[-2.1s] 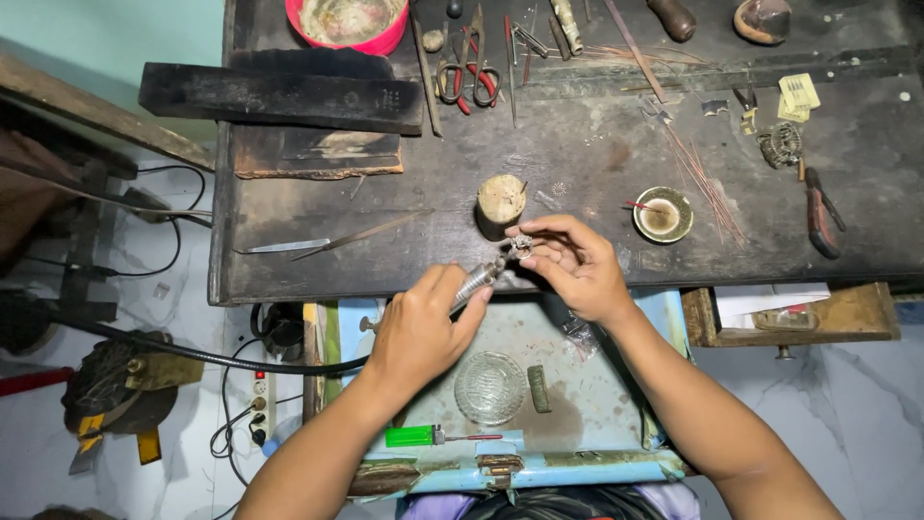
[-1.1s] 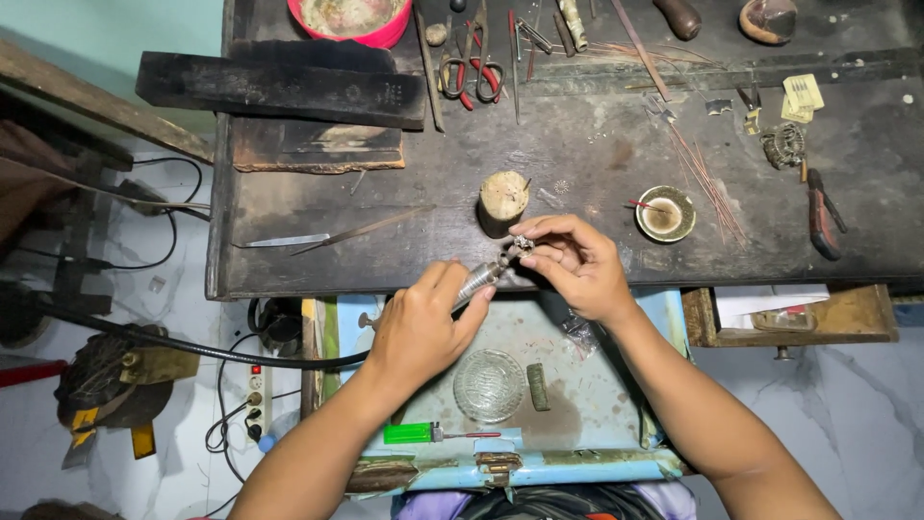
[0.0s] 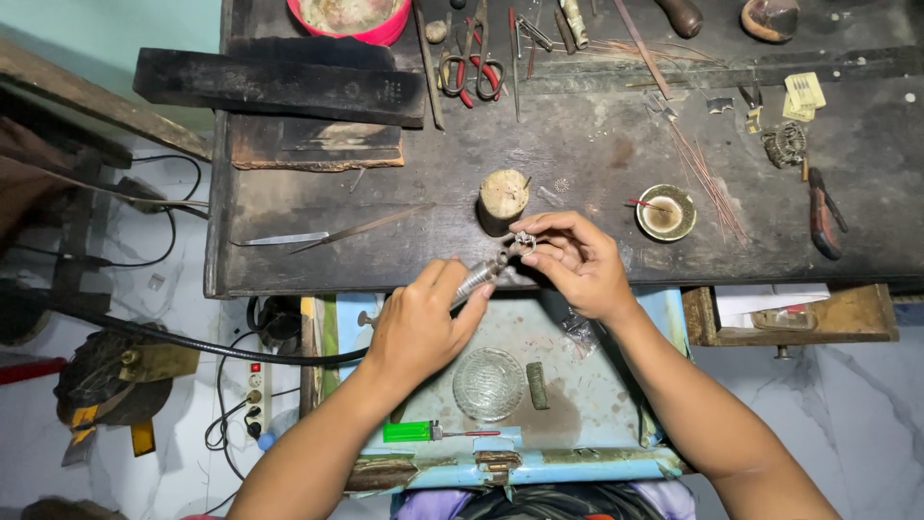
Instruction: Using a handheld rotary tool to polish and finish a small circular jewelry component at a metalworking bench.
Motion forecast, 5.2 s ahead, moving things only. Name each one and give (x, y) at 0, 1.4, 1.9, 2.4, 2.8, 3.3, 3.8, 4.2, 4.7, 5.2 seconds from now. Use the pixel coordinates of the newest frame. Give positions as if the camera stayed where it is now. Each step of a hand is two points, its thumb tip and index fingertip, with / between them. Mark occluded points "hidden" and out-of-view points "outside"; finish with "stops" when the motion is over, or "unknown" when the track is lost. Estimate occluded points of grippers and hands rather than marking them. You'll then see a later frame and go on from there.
right hand: (526, 255)/(531, 228) (520, 263)/(530, 233) (521, 258)/(524, 231) (515, 263)/(519, 250) (516, 264)/(519, 252) (516, 265)/(520, 253) (516, 266)/(519, 254) (517, 266)/(519, 253) (514, 260)/(515, 247) (514, 260)/(514, 248)

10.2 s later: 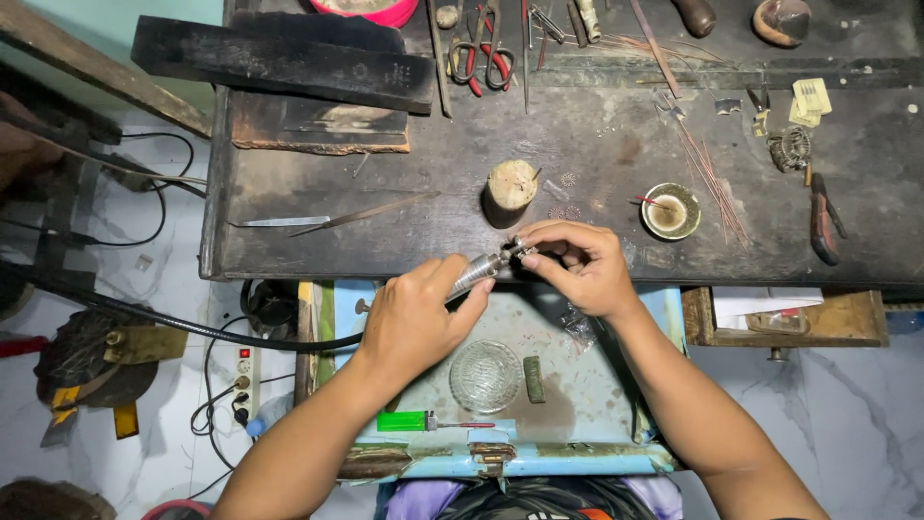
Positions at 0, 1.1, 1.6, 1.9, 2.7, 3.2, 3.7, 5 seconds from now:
silver rotary tool handpiece: (474, 272) (458, 257) (468, 264) (473, 268) stops
left hand: (486, 285)/(465, 281) (474, 268)/(452, 271) (484, 278)/(461, 274) (488, 283)/(464, 277) stops

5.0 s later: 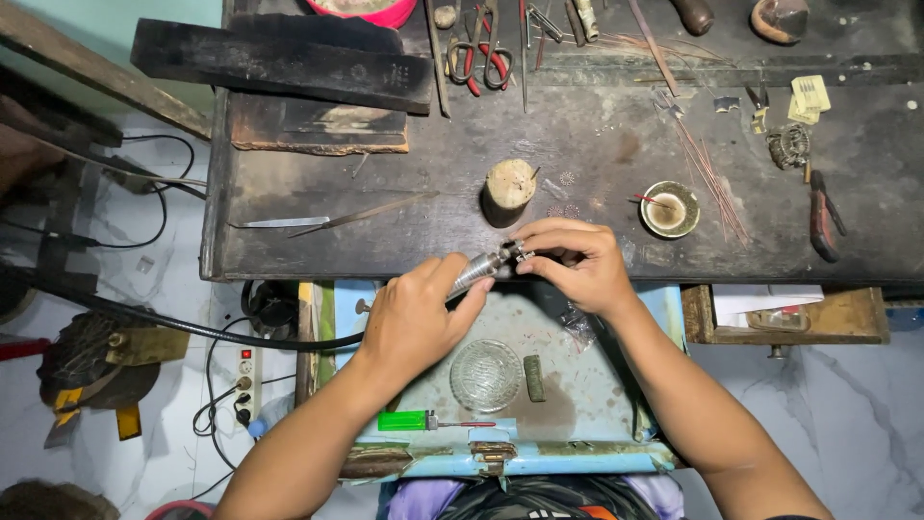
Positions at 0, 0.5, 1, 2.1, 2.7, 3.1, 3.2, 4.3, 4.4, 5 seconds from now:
silver rotary tool handpiece: (474, 270) (469, 264) (479, 274) (467, 262) (473, 271) (469, 266) (469, 265) (457, 254) (460, 254) (465, 255)
small silver ring: (521, 253) (521, 253) (524, 249) (522, 251) (525, 252) (522, 251) (523, 251) (524, 240) (524, 239) (527, 232)
left hand: (485, 285)/(466, 277) (482, 280)/(461, 275) (491, 288)/(471, 280) (479, 278)/(458, 271) (485, 284)/(466, 277) (481, 281)/(460, 275) (481, 282)/(459, 274) (468, 266)/(448, 264) (471, 268)/(451, 265) (476, 270)/(457, 261)
right hand: (511, 261)/(516, 250) (514, 262)/(519, 251) (517, 258)/(522, 247) (514, 260)/(521, 249) (515, 259)/(520, 248) (516, 260)/(521, 249) (514, 262)/(521, 251) (524, 251)/(530, 212) (528, 246)/(526, 209) (536, 238)/(529, 211)

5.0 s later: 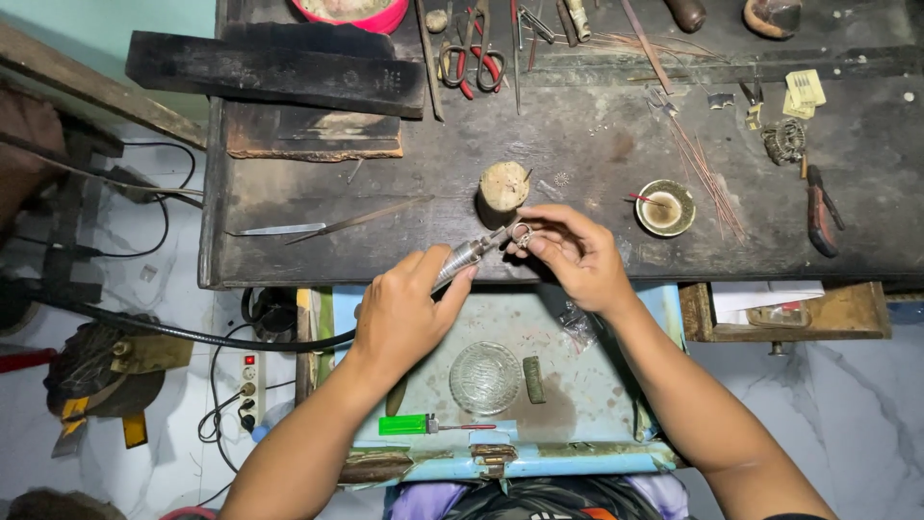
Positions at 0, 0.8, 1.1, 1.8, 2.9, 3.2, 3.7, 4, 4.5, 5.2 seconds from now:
silver rotary tool handpiece: (459, 259) (472, 273) (472, 273) (469, 269) (471, 273) (471, 271) (471, 271) (462, 264) (475, 268) (468, 267)
left hand: (471, 274)/(452, 265) (484, 287)/(465, 273) (486, 288)/(466, 276) (481, 282)/(460, 272) (485, 287)/(465, 274) (485, 287)/(465, 274) (484, 286)/(464, 273) (474, 278)/(456, 267) (486, 285)/(468, 269) (478, 280)/(463, 267)
right hand: (530, 240)/(523, 213) (533, 240)/(517, 228) (533, 238)/(517, 222) (531, 244)/(519, 220) (529, 245)/(515, 228) (529, 246)/(514, 223) (531, 248)/(522, 217) (538, 238)/(523, 226) (527, 244)/(526, 222) (525, 259)/(533, 226)

